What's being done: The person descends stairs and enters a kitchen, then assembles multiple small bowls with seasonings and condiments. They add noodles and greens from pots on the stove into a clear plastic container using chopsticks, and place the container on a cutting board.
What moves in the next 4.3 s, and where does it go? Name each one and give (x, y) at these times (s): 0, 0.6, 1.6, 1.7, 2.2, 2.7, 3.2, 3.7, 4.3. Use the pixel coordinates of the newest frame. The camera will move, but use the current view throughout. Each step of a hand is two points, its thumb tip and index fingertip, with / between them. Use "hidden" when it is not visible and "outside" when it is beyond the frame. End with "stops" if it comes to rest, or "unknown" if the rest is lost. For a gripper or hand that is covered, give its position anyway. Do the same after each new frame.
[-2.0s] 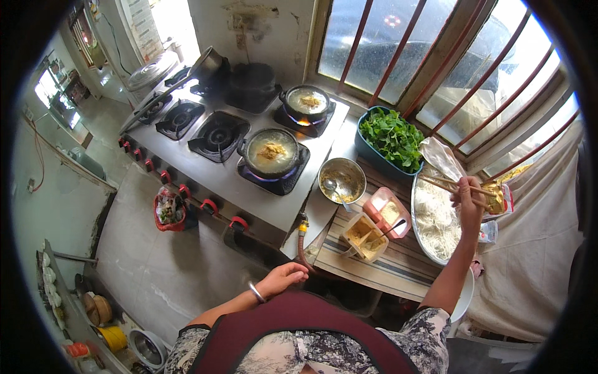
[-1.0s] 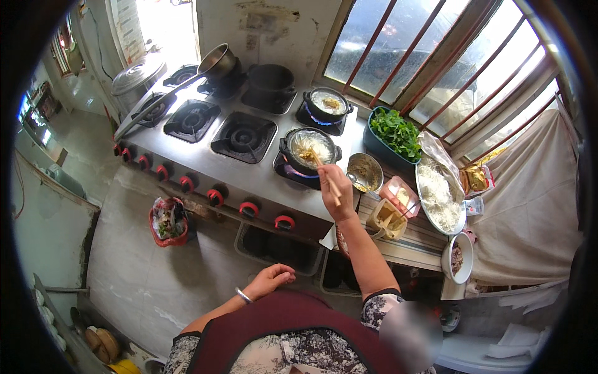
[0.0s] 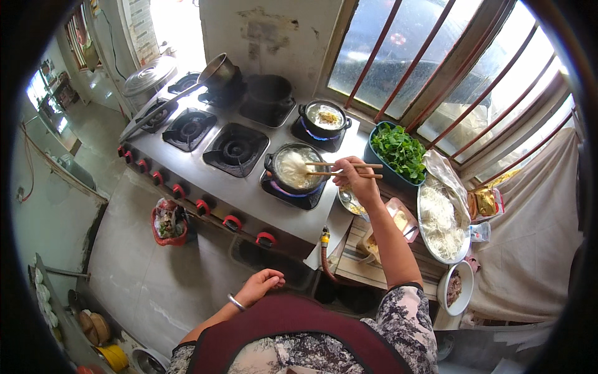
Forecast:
pair of wooden chopsticks: (342, 169) (362, 123) (360, 119) (356, 122) (362, 112) (369, 123) (332, 164) (345, 174) (436, 246)
left hand: (277, 279)/(282, 276) (285, 272)/(288, 269) (290, 270)/(293, 266) (289, 270)/(292, 267) (291, 269)/(294, 266) (284, 274)/(288, 270) (270, 286)/(276, 283) (280, 305)/(286, 303) (332, 314)/(335, 312)
right hand: (343, 162)/(337, 164) (370, 115)/(363, 117) (363, 107)/(358, 111) (360, 113)/(355, 116) (362, 106)/(359, 111) (373, 117)/(367, 122) (327, 157)/(325, 161) (354, 167)/(345, 168) (441, 242)/(438, 243)

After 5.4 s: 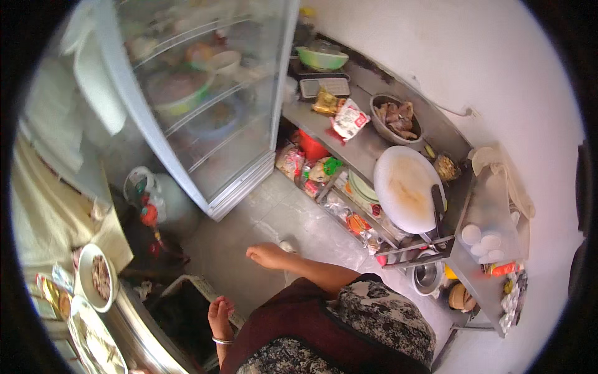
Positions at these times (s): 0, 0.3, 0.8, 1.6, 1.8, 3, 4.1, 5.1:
clear round plastic container: hidden hidden hidden hidden hidden (301, 72) (382, 187) (375, 161)
clear round plastic container: hidden hidden hidden hidden hidden (301, 71) (383, 187) (420, 181)
left hand: (222, 304)/(222, 299) (265, 237)/(270, 238) (298, 164)/(297, 162) (322, 138)/(319, 135) (309, 145)/(309, 143) (272, 130)/(275, 135) (388, 172)/(389, 185) (383, 151)/(385, 162)
right hand: (252, 257)/(250, 256) (320, 193)/(318, 188) (342, 145)/(353, 139) (330, 106)/(330, 106) (294, 78)/(294, 79) (317, 71)/(318, 71) (393, 176)/(396, 177) (431, 193)/(431, 196)

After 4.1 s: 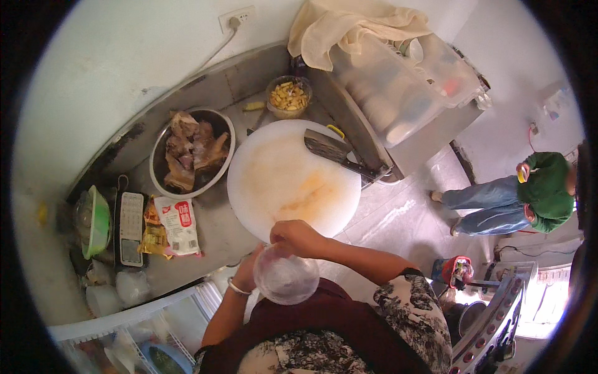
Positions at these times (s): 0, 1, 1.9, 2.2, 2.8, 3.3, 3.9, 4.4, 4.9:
clear round plastic container: (286, 274) (251, 285) (261, 217) (264, 213) (377, 268) (426, 339) (467, 309) (467, 336) (468, 353)
clear round plastic container: (286, 271) (291, 178) hidden hidden hidden hidden hidden hidden hidden
left hand: (265, 247)/(284, 249) (238, 266)/(252, 256) (242, 221)/(247, 212) (244, 197)/(246, 191) (366, 262)/(367, 258) (429, 332)/(423, 327) (472, 300)/(466, 299) (476, 325)/(469, 326) (476, 343)/(472, 344)
right hand: (276, 248)/(277, 241) (317, 171)/(320, 171) (337, 282)/(337, 283) (335, 298)/(334, 296) (381, 335)/(380, 334) (421, 362)/(419, 363) (460, 350)/(454, 350) (449, 363)/(444, 363) outside

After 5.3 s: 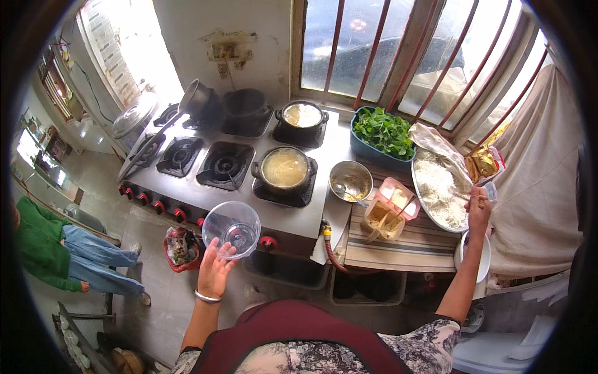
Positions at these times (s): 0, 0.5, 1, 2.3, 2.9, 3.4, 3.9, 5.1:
pair of wooden chopsticks: (472, 198) (313, 180) (313, 198) (320, 190) (316, 147) (240, 139) (274, 159) (309, 114)
clear round plastic container: (231, 230) (218, 202) (223, 181) (255, 141) (263, 144) (264, 148) (260, 142) (260, 138)
bunch of cooked white noodles: (284, 168) (284, 168) (288, 168) (295, 163) (281, 123) (228, 143) (260, 147) (261, 143)
left hand: (211, 250)/(217, 238) (185, 211)/(196, 203) (189, 186)/(198, 179) (234, 137)/(234, 136) (244, 139)/(242, 136) (241, 138)/(240, 139) (236, 135)/(237, 136) (237, 133)/(243, 136)
right hand: (472, 189)/(468, 196) (339, 176)/(332, 174) (335, 200)/(328, 197) (356, 215)/(347, 208) (360, 173)/(348, 164) (267, 131)/(263, 136) (300, 162)/(294, 161) (334, 107)/(330, 111)

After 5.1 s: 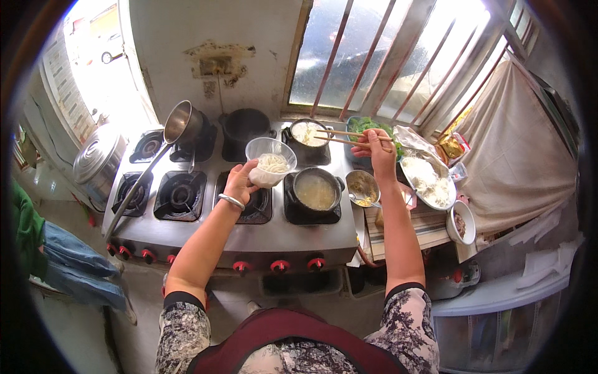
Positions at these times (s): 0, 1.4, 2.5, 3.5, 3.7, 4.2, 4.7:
pair of wooden chopsticks: (353, 139) outside outside (347, 222) (361, 148) (336, 137) (333, 145)
clear round plastic container: (270, 162) outside outside hidden hidden hidden hidden
clear round plastic container: hidden hidden outside outside (260, 359) (266, 167) (277, 154)
bunch of cooked white noodles: (270, 166) outside outside hidden hidden hidden hidden
left hand: (253, 160)/(253, 162) outside outside outside outside/(239, 352) (248, 176)/(244, 176) (268, 152)/(253, 160)
right hand: (371, 131)/(364, 134) (221, 362)/(219, 365) outside (389, 217)/(376, 218) (386, 149)/(378, 147) (348, 130)/(342, 132) (352, 145)/(345, 146)

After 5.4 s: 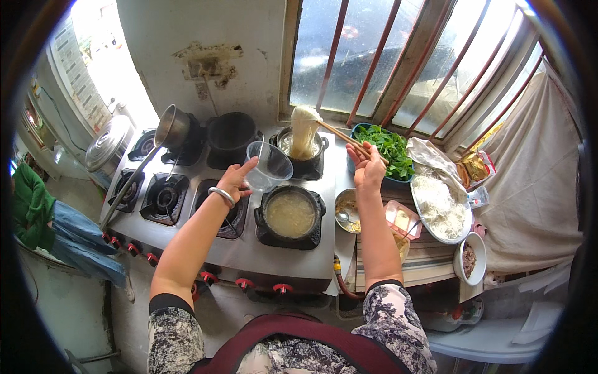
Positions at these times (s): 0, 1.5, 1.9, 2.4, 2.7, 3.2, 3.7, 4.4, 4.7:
pair of wooden chopsticks: (351, 142) (321, 155) (332, 148) (319, 148) (347, 148) (420, 181) (422, 178) (446, 180) (433, 183)
clear round plastic container: (268, 166) (268, 165) (268, 164) (264, 165) (262, 161) (259, 171) (349, 233) (376, 181) (377, 181)
bunch of cooked white noodles: (303, 130) (267, 169) (266, 169) (263, 169) (262, 165) (258, 176) (345, 238) (370, 184) (369, 186)
bunch of leafy greens: hidden hidden hidden hidden hidden hidden hidden (407, 163) (401, 177)
left hand: (255, 158)/(248, 167) (252, 154)/(250, 165) (252, 154)/(249, 163) (247, 156)/(245, 164) (244, 156)/(243, 162) (225, 178)/(241, 175) (319, 236)/(326, 232) (368, 184)/(352, 184) (371, 186)/(349, 184)
right hand: (375, 145)/(364, 144) (344, 154)/(333, 156) (350, 140)/(340, 145) (349, 146)/(337, 149) (380, 144)/(367, 146) (436, 181)/(430, 178) (438, 179)/(431, 177) (466, 181)/(457, 180) (452, 177)/(444, 180)

